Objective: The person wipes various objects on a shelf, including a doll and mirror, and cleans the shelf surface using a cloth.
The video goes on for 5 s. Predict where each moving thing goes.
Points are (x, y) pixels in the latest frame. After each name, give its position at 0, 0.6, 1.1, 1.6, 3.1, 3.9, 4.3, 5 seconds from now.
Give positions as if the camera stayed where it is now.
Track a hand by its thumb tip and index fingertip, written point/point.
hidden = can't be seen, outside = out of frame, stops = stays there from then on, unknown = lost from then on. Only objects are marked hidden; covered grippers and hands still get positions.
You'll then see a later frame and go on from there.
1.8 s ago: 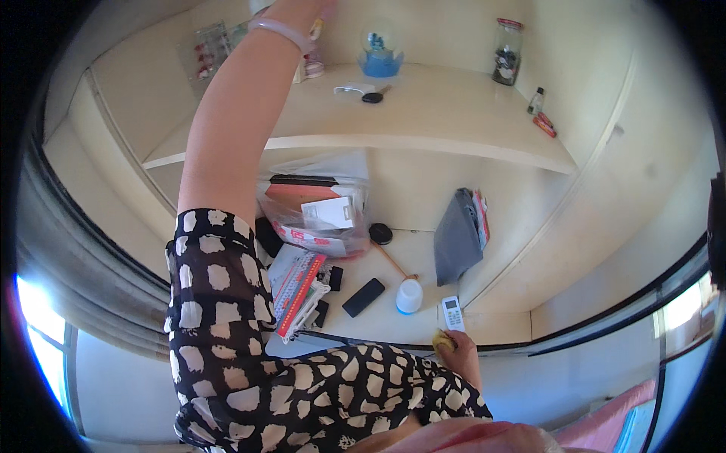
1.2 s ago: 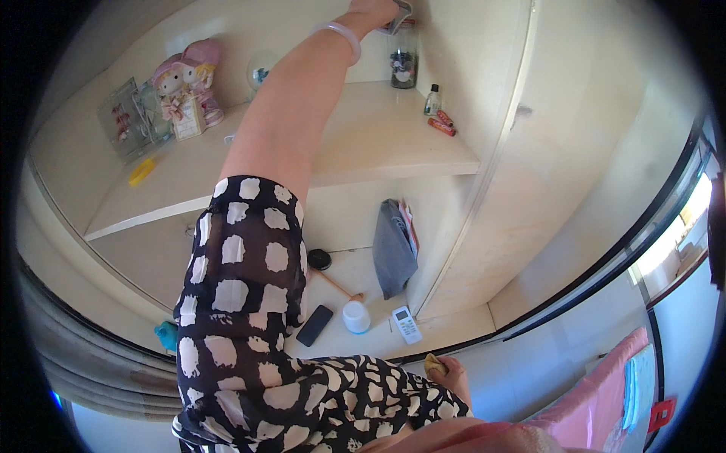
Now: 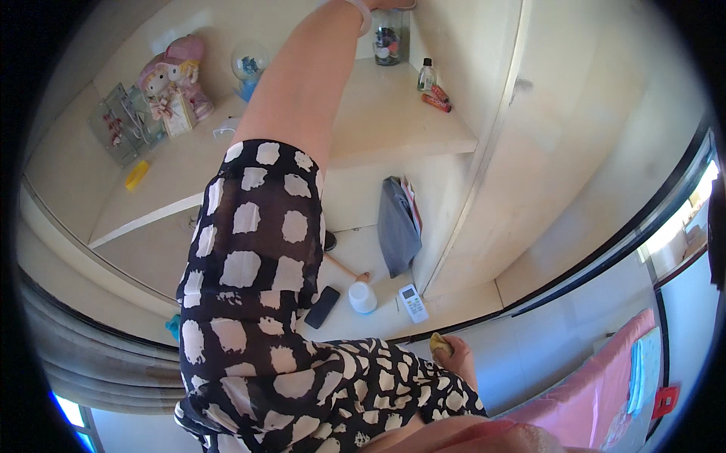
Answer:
grey patterned pouch: (406, 6) (396, 9) (415, 9) (397, 8) hidden hidden hidden (390, 7)
left hand: (410, 6)/(399, 2) (399, 7)/(378, 9) (406, 4)/outside (394, 0)/outside (424, 56)/(418, 56) (441, 106)/(435, 100) (411, 69)/(402, 73) (313, 12)/(303, 13)
right hand: (437, 351)/(444, 338) (432, 358)/(437, 345) (434, 361)/(440, 350) (430, 352)/(436, 339) stops

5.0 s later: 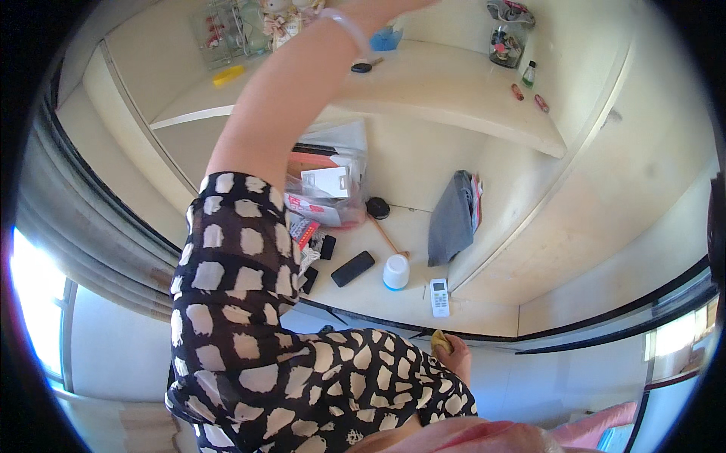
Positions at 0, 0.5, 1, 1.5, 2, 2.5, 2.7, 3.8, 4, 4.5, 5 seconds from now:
yellow cleaning cloth: (440, 341) (434, 330) (429, 329) (397, 310) (384, 303) (383, 312) (388, 309) (422, 336) (421, 333) (410, 332) (413, 328)
snow globe with blue base: (385, 37) (381, 28) (299, 7) (205, 67) (204, 68) (200, 64) stops
small flat white case: (342, 60) (342, 60) (342, 60) (342, 60) (342, 60) (342, 60) (342, 60) (342, 60) (342, 60) (357, 47) (362, 44)
left hand: outside (411, 46)/(370, 4) (303, 10)/outside (217, 66)/(193, 50) (215, 66)/(191, 54) (210, 54)/(197, 45) (295, 20)/(298, 9) (420, 26)/(425, 20) (344, 53)/(354, 45) (351, 54)/(357, 40) (375, 65)/(365, 54)
right hand: (437, 346)/(445, 335) (433, 333)/(439, 321) (424, 330)/(429, 321) (395, 314)/(401, 303) (382, 308)/(389, 298) (381, 315)/(389, 305) (384, 315)/(392, 305) (421, 342)/(428, 330) (418, 338)/(425, 327) (409, 337)/(415, 325) (411, 334)/(418, 322)

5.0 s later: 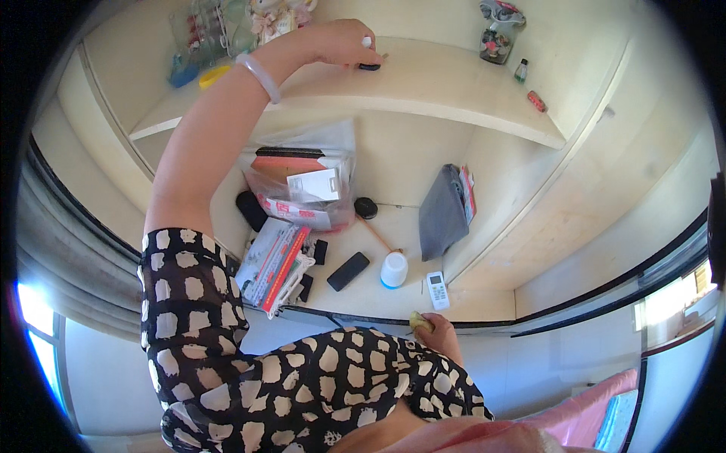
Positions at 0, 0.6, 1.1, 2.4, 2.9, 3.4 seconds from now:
yellow cleaning cloth: (420, 323) (430, 323) (443, 331) (441, 331) (497, 275) (476, 249)
small flat white case: (368, 42) (482, 65) hidden (486, 28) (468, 210) (461, 278)
black-headed key: (370, 66) (487, 62) (499, 65) (502, 60) hidden hidden
left hand: (378, 64)/(366, 52) (499, 64)/(489, 62) (504, 61)/(503, 58) (513, 12)/(509, 25) (462, 173)/(492, 196) (455, 267)/(471, 271)
right hand: (420, 329)/(423, 317) (430, 329)/(435, 317) (442, 337)/(447, 326) (439, 337)/(444, 326) (499, 279)/(512, 267) (481, 255)/(490, 241)

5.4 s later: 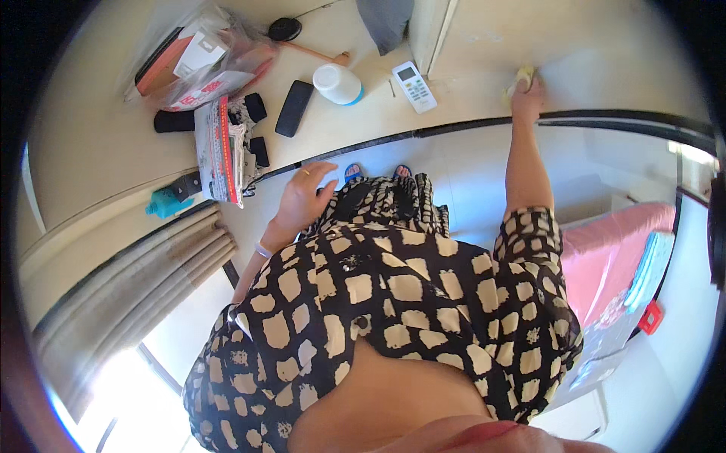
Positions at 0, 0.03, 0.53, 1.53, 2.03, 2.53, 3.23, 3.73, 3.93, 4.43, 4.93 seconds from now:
yellow cleaning cloth: (521, 82) (519, 82) (491, 89) (447, 93) (447, 104) stops
white remote control: (414, 87) (414, 87) (414, 87) (384, 103) (345, 136) (302, 131) (276, 112) (243, 66) (255, 53) hidden hidden
left hand: (335, 180)/(333, 165) (339, 183)/(337, 167) (413, 112)/(402, 111) (385, 118)/(384, 115) (347, 158)/(341, 151) (302, 154)/(299, 146) (269, 148)/(271, 132) (240, 128)/(220, 104) (246, 151)/(185, 123) (264, 164)/(242, 145) (227, 164)/(212, 152)
right hand: (516, 84)/(528, 80) (510, 85)/(525, 81) (482, 108)/(486, 90) (435, 104)/(442, 87) (397, 100)/(404, 101) outside unknown

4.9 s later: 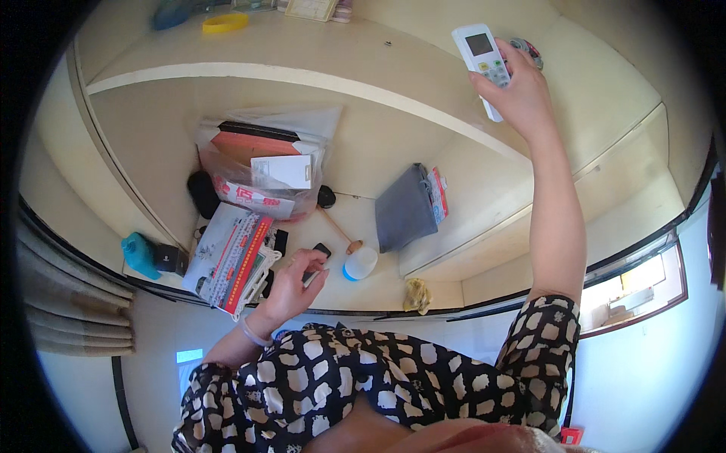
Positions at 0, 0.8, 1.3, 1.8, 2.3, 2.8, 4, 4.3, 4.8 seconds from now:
yellow cleaning cloth: (417, 294) (417, 294) (417, 294) (417, 294) (417, 294) (416, 287) (385, 282) (461, 287) (376, 290)
white remote control: (485, 68) (488, 70) (494, 85) hidden hidden hidden hidden hidden hidden
white bottle with blue cap: (360, 264) (360, 264) (360, 264) (360, 264) (360, 264) (358, 260) (393, 273) (427, 283) (454, 289)
left hand: (325, 275)/(322, 258) (309, 290)/(306, 277) (289, 286)/(286, 274) (318, 303)/(314, 289) (359, 287)/(334, 254) (357, 280)/(344, 254) (387, 299)/(391, 276) (421, 307)/(424, 289) (448, 307)/(446, 283)
right hand: (481, 72)/(497, 44) (476, 54)/(487, 61) (477, 72)/(494, 71) unknown

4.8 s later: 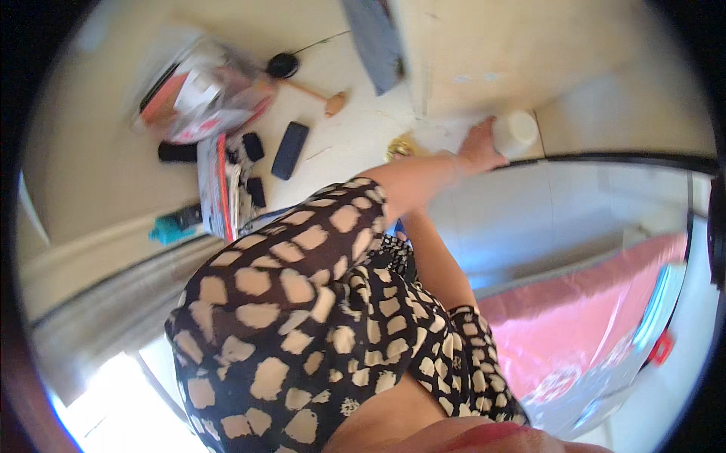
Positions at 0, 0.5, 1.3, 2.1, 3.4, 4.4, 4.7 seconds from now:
yellow cleaning cloth: (400, 148) (409, 167) (404, 106) (349, 135) stops
wooden massage mallet: (312, 93) (312, 93) (283, 55) (243, 133) (395, 224) (497, 220) (461, 188)
wooden drawer: hidden hidden hidden hidden (397, 184) (474, 187) (474, 192)
left hand: (512, 164)/(505, 122) (420, 128)/(422, 122) (289, 59)/(292, 54) (234, 121)/(235, 122) (356, 197)/(368, 199) (436, 223)/(431, 204) (440, 234)/(433, 215)
right hand: (392, 173)/(403, 154) (399, 176)/(406, 151) (392, 130)/(398, 105) (309, 168)/(313, 157) (401, 275)/(395, 282) (512, 254)/(513, 253) (469, 203)/(475, 201)

